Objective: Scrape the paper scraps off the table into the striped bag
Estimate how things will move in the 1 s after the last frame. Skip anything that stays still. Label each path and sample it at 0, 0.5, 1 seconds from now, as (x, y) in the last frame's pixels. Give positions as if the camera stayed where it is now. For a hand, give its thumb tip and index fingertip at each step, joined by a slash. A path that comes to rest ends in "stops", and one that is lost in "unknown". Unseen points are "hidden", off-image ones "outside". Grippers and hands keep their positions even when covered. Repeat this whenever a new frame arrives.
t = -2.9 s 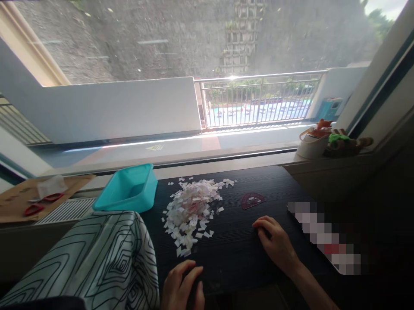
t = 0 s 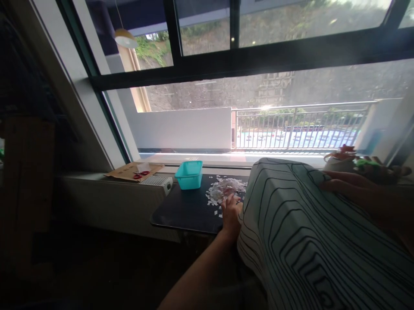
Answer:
striped fabric bag: (304, 237) (323, 245) (288, 293)
left hand: (245, 208)/(249, 208) (263, 245)/(266, 239) (244, 256)/(265, 272)

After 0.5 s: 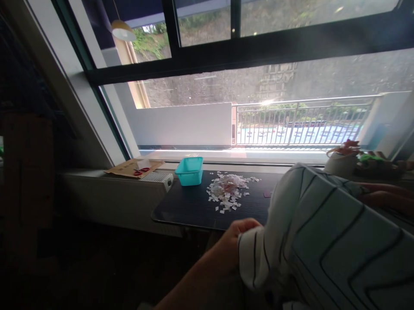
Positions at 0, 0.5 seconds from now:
striped fabric bag: (327, 241) (289, 287)
left hand: (265, 242)/(268, 235) (245, 251)/(266, 267)

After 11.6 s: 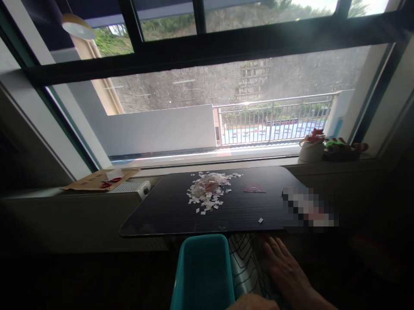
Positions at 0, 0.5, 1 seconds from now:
striped fabric bag: (251, 267) (259, 257) (252, 249)

